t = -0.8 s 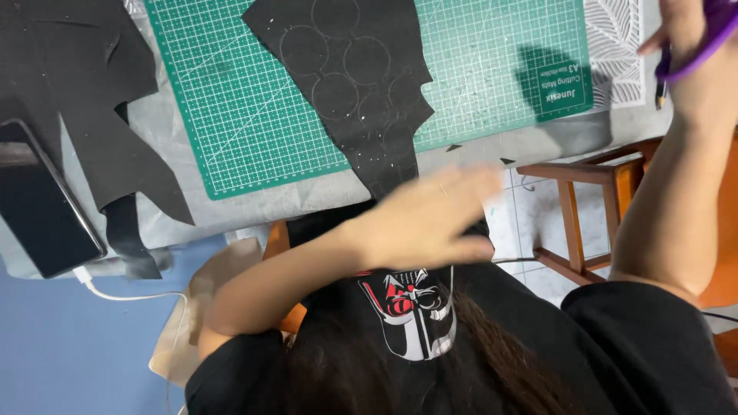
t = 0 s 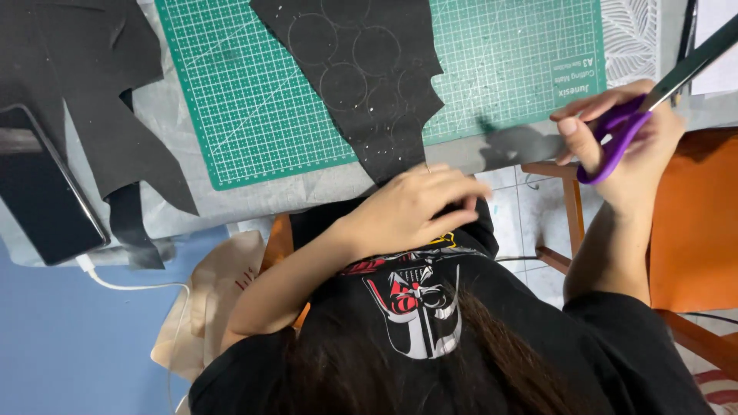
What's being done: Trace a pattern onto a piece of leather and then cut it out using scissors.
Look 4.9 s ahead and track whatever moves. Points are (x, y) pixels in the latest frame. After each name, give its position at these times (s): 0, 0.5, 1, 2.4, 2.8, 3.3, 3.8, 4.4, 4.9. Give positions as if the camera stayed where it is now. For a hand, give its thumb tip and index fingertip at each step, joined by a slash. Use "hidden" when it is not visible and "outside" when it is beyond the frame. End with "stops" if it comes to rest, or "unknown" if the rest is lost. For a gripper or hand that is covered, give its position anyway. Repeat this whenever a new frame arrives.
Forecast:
purple-handled scissors: (646, 106) (577, 145) (525, 148) (470, 167) (470, 168) (470, 170) (475, 172) (481, 170) (484, 169)
black leather piece with traced patterns: (363, 67) (363, 67) (378, 76) (396, 38) (395, 38) (392, 37) (395, 36) (399, 37) (405, 39)
left hand: (471, 216)/(486, 197) (393, 216)/(398, 225) (425, 182)/(419, 160) (453, 128)/(433, 104) (454, 127)/(433, 107) (452, 126)/(431, 105) (452, 129)/(430, 98) (450, 133)/(430, 94) (448, 139)/(434, 93)
right hand: (562, 114)/(599, 108) (510, 178)/(529, 163) (465, 179)/(486, 176) (430, 233)/(444, 203) (435, 236)/(444, 202) (435, 234)/(450, 209) (448, 243)/(460, 215) (462, 249)/(474, 221) (476, 249)/(482, 221)

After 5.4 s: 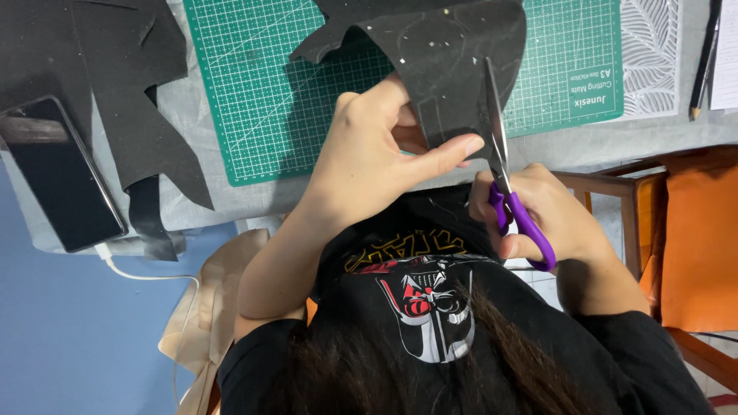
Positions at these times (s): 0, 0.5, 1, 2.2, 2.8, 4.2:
purple-handled scissors: (502, 176) (501, 173) (500, 171) (498, 177) (499, 195) (515, 152)
black leather piece with traced patterns: (438, 48) (443, 51) (442, 47) (447, 65) stops
left hand: (467, 151)/(456, 108) (467, 156)/(453, 116) (461, 131)/(439, 87) (475, 141)/(443, 96) (479, 131)/(450, 122) (472, 142)/(453, 133)
right hand: (499, 258)/(499, 230) (496, 258)/(501, 226) (491, 256)/(494, 225) (469, 242)/(477, 225) (471, 238)/(469, 213) (489, 242)/(477, 224)

